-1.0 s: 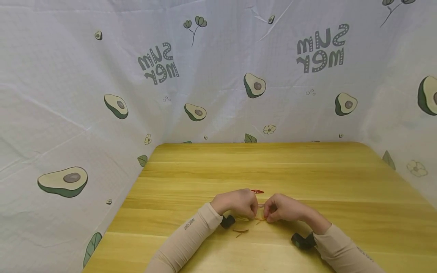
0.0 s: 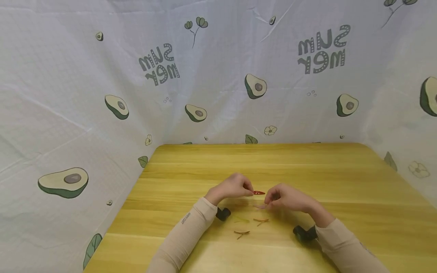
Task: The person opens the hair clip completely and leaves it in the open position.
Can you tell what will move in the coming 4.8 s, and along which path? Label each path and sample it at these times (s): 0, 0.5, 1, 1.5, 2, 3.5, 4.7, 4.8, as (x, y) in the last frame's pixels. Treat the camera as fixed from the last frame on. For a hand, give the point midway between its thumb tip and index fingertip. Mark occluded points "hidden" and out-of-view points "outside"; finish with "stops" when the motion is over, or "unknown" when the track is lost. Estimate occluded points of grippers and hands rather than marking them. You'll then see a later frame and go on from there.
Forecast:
right hand: (276, 208) (273, 196) (270, 194) (269, 195) (270, 196) (268, 194) (267, 192) (266, 190)

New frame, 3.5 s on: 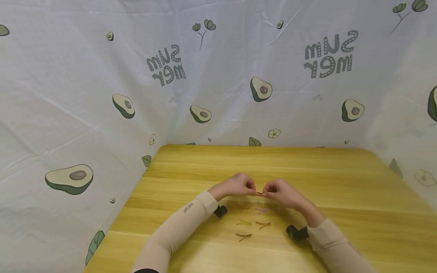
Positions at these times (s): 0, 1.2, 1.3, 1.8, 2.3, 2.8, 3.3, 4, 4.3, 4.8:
red hair clip: (259, 194) (258, 191) (258, 191) (260, 187) (262, 185) (262, 185) (262, 189) (263, 204) (265, 216) (266, 229)
left hand: (264, 196) (263, 195) (263, 194) (265, 191) (266, 188) (266, 189) (266, 193) (267, 209) (268, 222) (268, 236)
right hand: (272, 197) (270, 195) (270, 194) (272, 191) (275, 189) (276, 188) (277, 192) (278, 208) (279, 222) (282, 237)

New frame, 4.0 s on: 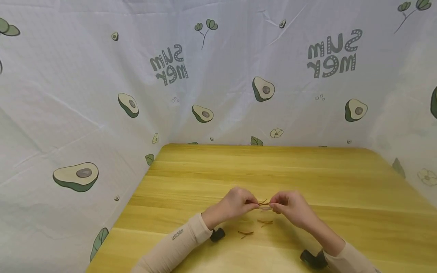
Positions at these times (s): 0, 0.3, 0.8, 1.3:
red hair clip: (264, 203) (265, 215) (267, 228) (267, 233)
left hand: (268, 208) (269, 222) (268, 235) (268, 239)
right hand: (279, 208) (280, 221) (282, 236) (282, 241)

